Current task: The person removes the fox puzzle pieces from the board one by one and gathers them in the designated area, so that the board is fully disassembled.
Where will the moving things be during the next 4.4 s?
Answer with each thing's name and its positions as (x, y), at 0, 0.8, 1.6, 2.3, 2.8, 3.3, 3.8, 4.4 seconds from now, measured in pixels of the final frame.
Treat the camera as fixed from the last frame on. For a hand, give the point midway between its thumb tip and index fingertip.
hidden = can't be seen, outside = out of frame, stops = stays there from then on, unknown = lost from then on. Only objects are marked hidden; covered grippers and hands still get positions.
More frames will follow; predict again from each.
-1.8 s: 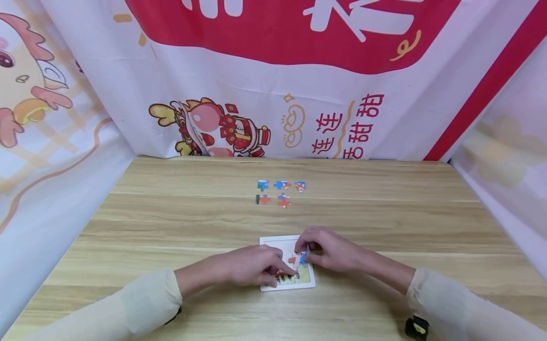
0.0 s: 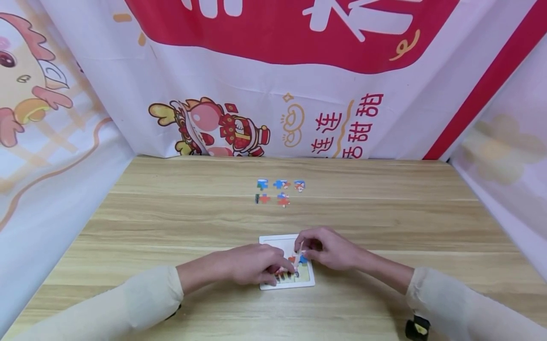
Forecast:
blue, white and orange puzzle piece: (298, 259) (298, 258) (307, 219) (305, 203) (302, 200) stops
left hand: (282, 278) (283, 278) (283, 277) (282, 277) (282, 277) (282, 277) (281, 277) (270, 269)
right hand: (293, 252) (296, 251) (305, 214) (303, 198) (300, 195) (297, 196) (297, 197) (305, 208)

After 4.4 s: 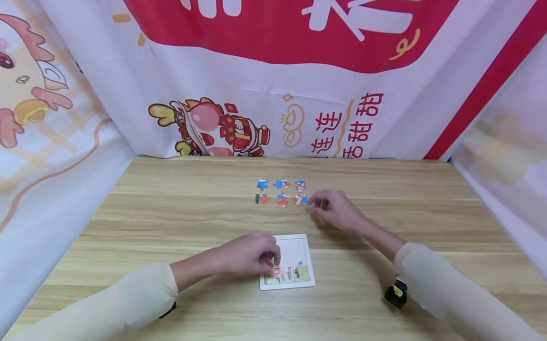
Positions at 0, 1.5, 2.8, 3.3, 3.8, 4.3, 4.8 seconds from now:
orange and green corner puzzle piece: (272, 276) (272, 274) (272, 273) (272, 273) (271, 269) (269, 247) (262, 230)
left hand: (270, 270) (270, 270) (269, 271) (268, 270) (268, 261) (265, 241) (257, 225)
right hand: (305, 208) (286, 275) stops

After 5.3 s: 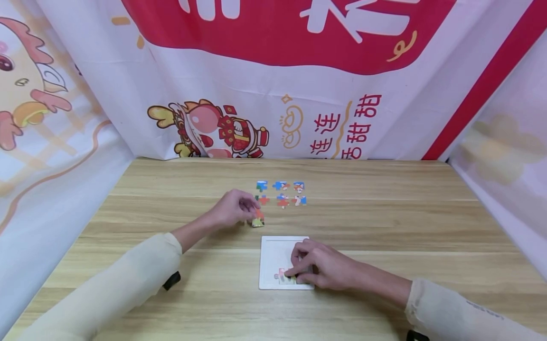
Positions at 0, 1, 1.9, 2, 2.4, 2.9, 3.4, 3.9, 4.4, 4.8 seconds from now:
left hand: (254, 214) (255, 209) (258, 213) (260, 217) (270, 236) (277, 260) (280, 274) stops
right hand: (285, 277) (286, 277) (286, 276) (286, 276) (289, 275) (297, 277) stops

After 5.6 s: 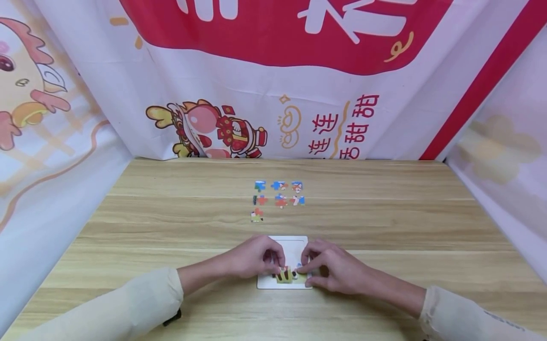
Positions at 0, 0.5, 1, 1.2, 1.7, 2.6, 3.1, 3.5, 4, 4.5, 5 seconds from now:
green puzzle piece with dark fox legs: (285, 276) (284, 268) (286, 257) (287, 253) (284, 235) (283, 218) stops
left hand: (277, 270) (278, 263) (283, 252) (283, 247) (282, 230) (278, 213) (277, 213) (279, 213) (278, 214) (276, 226) (271, 252)

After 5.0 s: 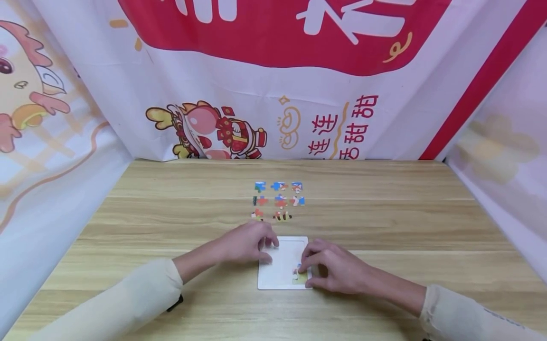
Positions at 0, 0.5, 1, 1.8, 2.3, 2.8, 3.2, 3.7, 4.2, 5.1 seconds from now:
yellow-green corner puzzle piece with blue tab: (301, 277) (301, 277) (300, 275) (300, 275) (300, 275) (299, 271) (301, 255) (302, 240) (303, 223) (300, 214)
right hand: (297, 279) (296, 277) (293, 274) (293, 274) (293, 271) (294, 266) (296, 248) (298, 232) (299, 215) (296, 208)

